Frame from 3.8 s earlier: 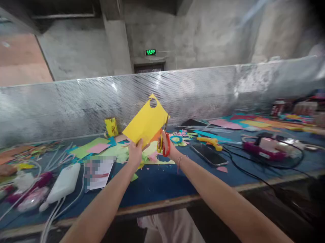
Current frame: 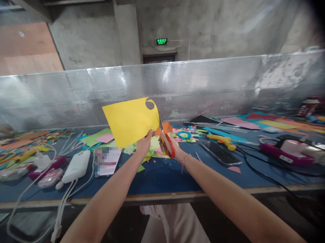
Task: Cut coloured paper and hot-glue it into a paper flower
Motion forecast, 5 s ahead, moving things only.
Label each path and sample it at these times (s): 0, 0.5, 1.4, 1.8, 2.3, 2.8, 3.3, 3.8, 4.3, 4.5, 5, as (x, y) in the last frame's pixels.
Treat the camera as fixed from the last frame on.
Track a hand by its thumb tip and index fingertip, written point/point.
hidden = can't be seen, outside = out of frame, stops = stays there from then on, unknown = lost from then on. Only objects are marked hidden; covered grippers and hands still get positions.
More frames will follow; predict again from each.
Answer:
yellow paper sheet: (131, 122) (131, 118) (132, 118) (131, 106) (131, 110) (131, 108) (132, 109) (131, 110) (145, 122) (147, 124) (147, 126)
left hand: (152, 130)/(155, 132) (151, 129)/(153, 132) (150, 130)/(153, 133) (148, 125)/(149, 125) (150, 128)/(153, 133) (149, 127)/(152, 130) (151, 128)/(153, 133) (150, 127)/(150, 127) (151, 129)/(151, 130) (150, 128)/(150, 128) (151, 130)/(152, 131)
right hand: (161, 131)/(160, 141) (160, 131)/(162, 139) (160, 131)/(162, 141) (156, 135)/(159, 144) (158, 133)/(158, 143) (157, 134)/(158, 144) (156, 134)/(157, 143) (158, 137)/(161, 143) (159, 134)/(162, 141) stops

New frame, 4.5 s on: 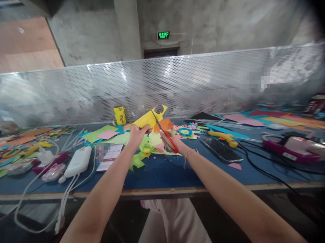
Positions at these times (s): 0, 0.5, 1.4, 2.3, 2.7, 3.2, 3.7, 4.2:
right hand: (158, 131)/(162, 138) (159, 130)/(161, 139) (157, 132)/(159, 142) (153, 136)/(160, 142) (157, 131)/(159, 144) stops

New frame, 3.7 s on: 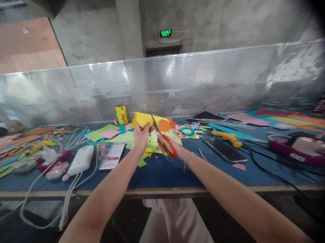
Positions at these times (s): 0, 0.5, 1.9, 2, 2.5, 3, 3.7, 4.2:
yellow paper sheet: (148, 121) (153, 119) (150, 123) (150, 122) (151, 121) (156, 125) (162, 126) (163, 124)
left hand: (150, 123)/(148, 121) (153, 124)/(152, 124) (149, 122)/(149, 122) (150, 123)/(150, 122) (150, 123)/(150, 124) (152, 125)/(150, 126) (153, 131)/(152, 126) (151, 125)/(150, 126)
right hand: (156, 133)/(160, 142) (157, 132)/(160, 141) (156, 133)/(158, 143) (157, 132)/(159, 143) (156, 134)/(162, 140) (159, 136)/(165, 142) (160, 137)/(167, 145) (160, 136)/(164, 143)

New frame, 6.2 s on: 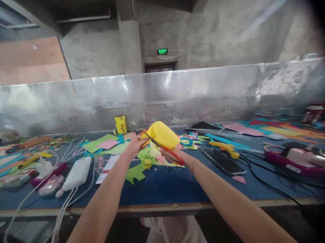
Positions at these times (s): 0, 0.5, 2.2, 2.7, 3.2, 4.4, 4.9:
yellow paper sheet: (162, 135) (162, 136) (159, 135) (161, 137) (157, 149) (159, 149) (167, 145)
red and yellow scissors: (166, 150) (165, 149) (166, 149) (165, 151) (164, 150) (163, 150) (175, 150)
left hand: (151, 138)/(149, 139) (149, 137)/(148, 135) (150, 136)/(147, 139) (151, 140)/(148, 141) (149, 137)/(147, 138) (150, 145)/(149, 145) (147, 142)/(148, 138)

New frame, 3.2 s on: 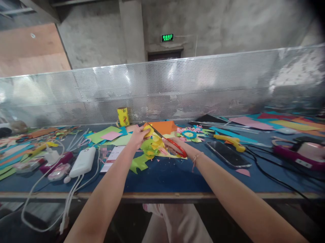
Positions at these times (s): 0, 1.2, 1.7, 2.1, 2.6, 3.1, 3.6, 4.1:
yellow paper sheet: (160, 140) (162, 141) (171, 137) (179, 133) (187, 128) stops
red and yellow scissors: (168, 142) (166, 141) (178, 142) (189, 143) (201, 143) stops
yellow paper circle: (148, 131) (148, 137) (148, 134) (150, 139) (157, 141) (164, 140) (160, 142) (159, 144)
green jagged paper ring: (149, 147) (149, 147) (149, 147) (149, 147) (149, 147) (154, 145) (159, 144) (158, 144)
left hand: (152, 129)/(150, 130) (153, 137)/(152, 137) (150, 133)/(151, 130) (152, 139)/(152, 135) (158, 141)/(155, 140) unknown

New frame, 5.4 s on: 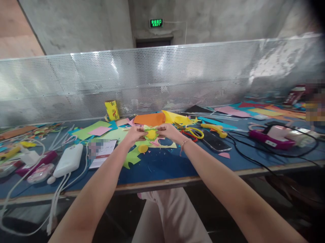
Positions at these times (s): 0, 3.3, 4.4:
yellow paper circle: (151, 134) (157, 150) (152, 144)
green jagged paper ring: (151, 135) (162, 148) (162, 148)
yellow hot glue gun: (215, 128) (206, 112) (168, 127)
left hand: (150, 133)/(146, 132) (158, 153)/(162, 146) (153, 140)/(155, 141)
right hand: (156, 133)/(154, 131) (202, 125)/(209, 118) (172, 133)/(173, 127)

